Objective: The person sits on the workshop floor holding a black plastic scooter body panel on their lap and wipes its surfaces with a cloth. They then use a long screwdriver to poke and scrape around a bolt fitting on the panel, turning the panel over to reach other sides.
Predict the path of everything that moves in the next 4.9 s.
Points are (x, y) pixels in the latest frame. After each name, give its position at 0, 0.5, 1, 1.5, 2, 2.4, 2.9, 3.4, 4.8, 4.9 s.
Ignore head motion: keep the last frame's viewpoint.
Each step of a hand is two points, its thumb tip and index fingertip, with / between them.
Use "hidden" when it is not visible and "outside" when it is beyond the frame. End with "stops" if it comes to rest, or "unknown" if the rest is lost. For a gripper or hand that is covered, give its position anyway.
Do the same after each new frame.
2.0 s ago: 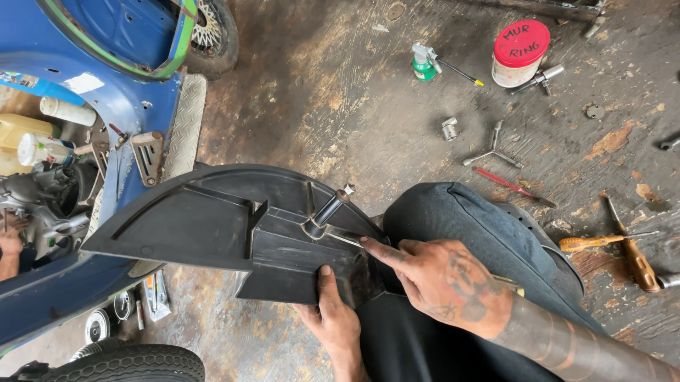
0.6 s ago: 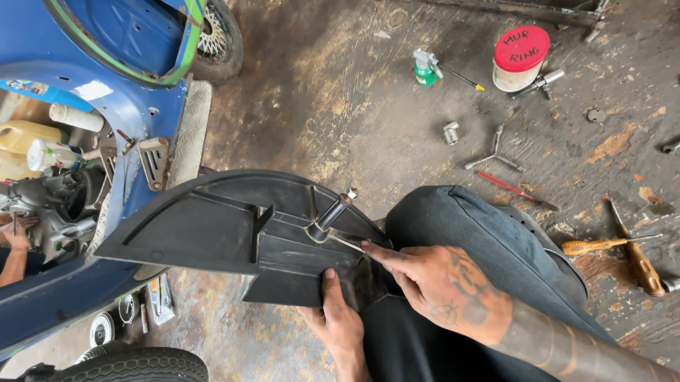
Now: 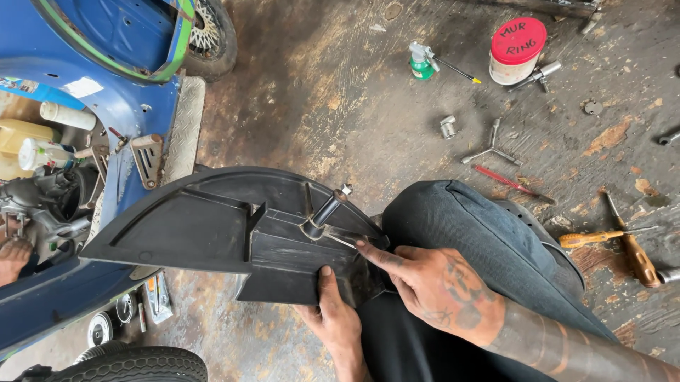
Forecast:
black plastic scooter body panel: (270, 236) (270, 237) (272, 240) (274, 239) (274, 240) (273, 240) (270, 237) (274, 238) (286, 256) (284, 258)
long screwdriver with black and yellow handle: (421, 268) (421, 265) (419, 268) (415, 264) (426, 264) (425, 266) (428, 259) (435, 258) (465, 275) (461, 275)
left hand: (326, 276)/(308, 264) (325, 277)/(310, 267) (326, 280)/(309, 268) (335, 284)/(327, 269) (332, 283)/(321, 272) (331, 284)/(321, 271) (331, 285)/(320, 273) (333, 286)/(328, 276) (344, 292)/(340, 276) (344, 293)/(337, 278)
right hand: (396, 272)/(360, 245) (396, 267)/(363, 240) (392, 270)/(358, 250) (381, 273)/(351, 240) (390, 278)/(356, 248) (394, 278)/(356, 249) (394, 272)/(359, 246) (399, 269)/(365, 244) (424, 291)/(369, 252) (420, 291)/(366, 251)

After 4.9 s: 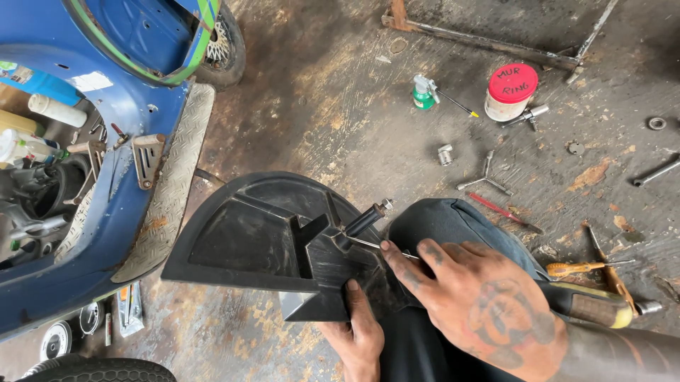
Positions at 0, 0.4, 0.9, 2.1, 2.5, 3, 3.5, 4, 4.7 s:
black plastic scooter body panel: (301, 248) (298, 247) (296, 246) (290, 245) (287, 240) (280, 238) stops
long screwdriver with black and yellow handle: (473, 274) (472, 264) (461, 256) (449, 271) (461, 258) (438, 270) (431, 277) (431, 278) (436, 273)
left hand: (353, 288)/(348, 273) (353, 288)/(349, 275) (349, 288)/(345, 275) (338, 285)/(327, 276) (328, 279)/(320, 274) (329, 284)/(324, 275) (331, 284)/(321, 273) stops
right hand: (432, 287)/(388, 243) (418, 275)/(388, 235) (404, 267)/(377, 230) (397, 275)/(372, 239) (416, 247)/(404, 233) (400, 263)/(373, 235) (391, 267)/(364, 234) stops

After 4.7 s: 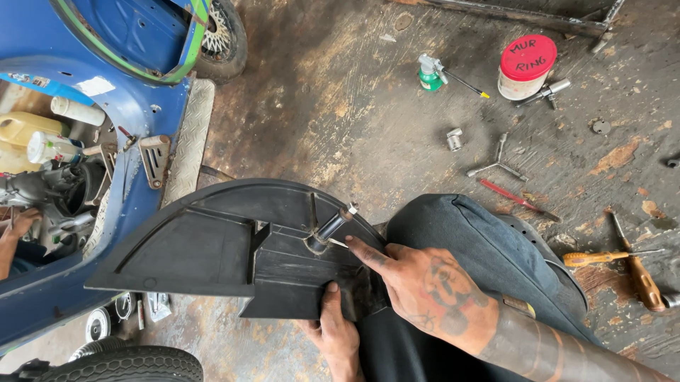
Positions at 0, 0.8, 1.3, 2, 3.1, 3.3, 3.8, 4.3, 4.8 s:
black plastic scooter body panel: (272, 249) (271, 255) (280, 267) (155, 260) (178, 266) (186, 262) stops
long screwdriver with black and yellow handle: (430, 276) (434, 277) (501, 236) (320, 243) (320, 295) (325, 286) (312, 272) (334, 279) (320, 280)
left hand: (330, 293)/(313, 280) (333, 297)/(313, 287) (266, 297)/(280, 270) (153, 297)/(170, 260) (171, 292)/(195, 262) (178, 284)/(210, 258) (175, 289)/(200, 255) (176, 284)/(196, 248) (180, 289)/(201, 253)
right hand: (384, 274)/(348, 241) (394, 272)/(353, 248) (463, 223)/(446, 210) (261, 257)/(209, 238) (273, 316)/(219, 314) (273, 308)/(217, 304) (266, 290)/(216, 291) (280, 294)/(224, 286) (262, 304)/(213, 300)

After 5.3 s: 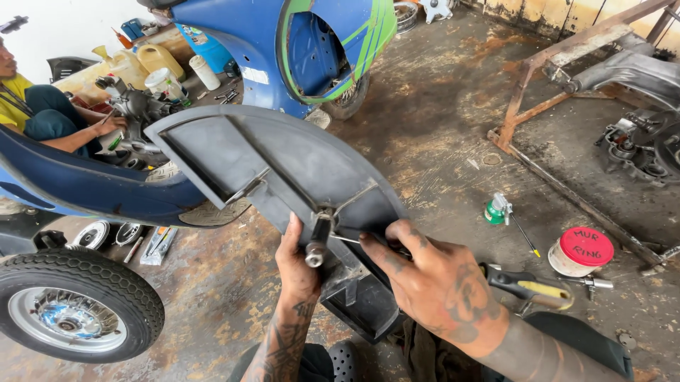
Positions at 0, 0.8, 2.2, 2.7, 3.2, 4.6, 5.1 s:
black plastic scooter body panel: (302, 207) (309, 205) (329, 184) (332, 188) (321, 176) (319, 183) (317, 184)
long screwdriver with black and yellow handle: (450, 266) (454, 256) (453, 256) (448, 251) (455, 261) (451, 254) (457, 267)
left hand: (292, 219)/(314, 206) (296, 215)/(324, 212) (308, 226)/(310, 228) (309, 227)/(311, 232) (307, 220)/(315, 231) (305, 225)/(315, 234) (307, 230)/(312, 234)
right hand: (390, 260)/(365, 239) (401, 234)/(379, 212) (395, 249)/(373, 234) (395, 251)/(378, 243) (405, 246)/(400, 239) (399, 255)/(379, 247) (399, 259)/(379, 244)

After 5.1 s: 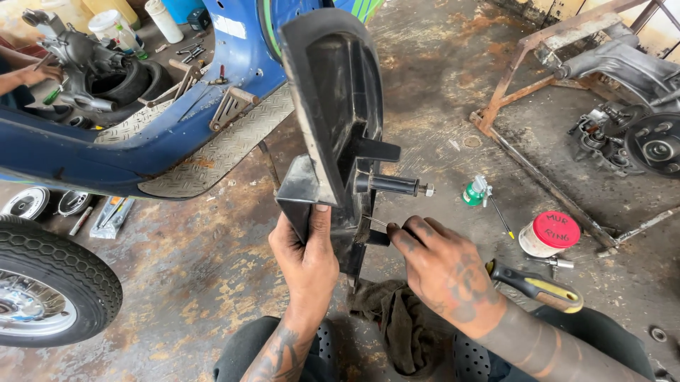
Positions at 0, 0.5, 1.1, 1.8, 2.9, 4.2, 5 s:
black plastic scooter body panel: (340, 159) (361, 171) (360, 162) (359, 159) (334, 153) (352, 146) (338, 147)
long screwdriver with black and yellow handle: (473, 261) (470, 239) (472, 260) (484, 244) (471, 251) (492, 249) (499, 244)
left hand: (324, 208)/(327, 213) (335, 203)/(342, 212) (335, 204)/(338, 199) (334, 200)/(338, 205) (320, 201)/(328, 208) (346, 195)/(343, 183) (332, 197)/(332, 186)
right hand: (411, 249)/(393, 231) (410, 235)/(403, 239) (414, 244)/(401, 231) (417, 240)/(405, 223) (409, 242)/(399, 237) (416, 251)/(401, 229) (434, 243)/(410, 223)

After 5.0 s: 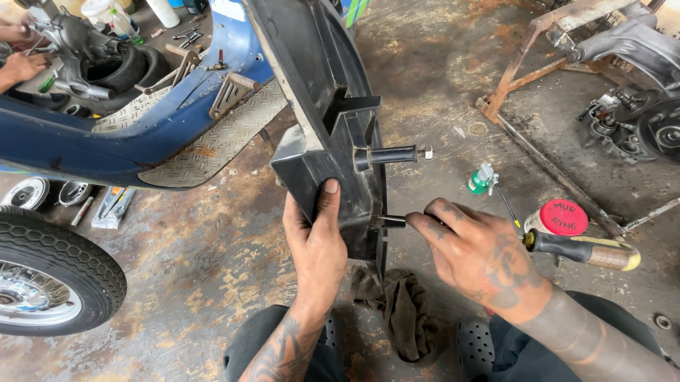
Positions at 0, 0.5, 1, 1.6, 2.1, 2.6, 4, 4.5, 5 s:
black plastic scooter body panel: (338, 136) (342, 138) (344, 137) (335, 141) (333, 138) (357, 143) (358, 138) (349, 137) (355, 139)
long screwdriver with black and yellow handle: (505, 238) (500, 241) (494, 252) (500, 255) (503, 258) (499, 251) (517, 259) (511, 252) (516, 251)
left hand: (332, 188)/(332, 177) (338, 190)/(339, 182) (343, 192)/(343, 180) (336, 195)/(338, 188) (335, 193)/(337, 185) (351, 198)/(350, 188) (353, 197)/(355, 192) (347, 196)/(348, 189) (353, 198)/(351, 188)
right hand: (436, 236)/(413, 216) (428, 237)/(407, 218) (422, 244)/(403, 223) (421, 247)/(405, 225) (420, 250)/(404, 223) (423, 248)/(404, 227) (434, 242)/(422, 223) (429, 242)/(412, 218) (426, 249)/(406, 220)

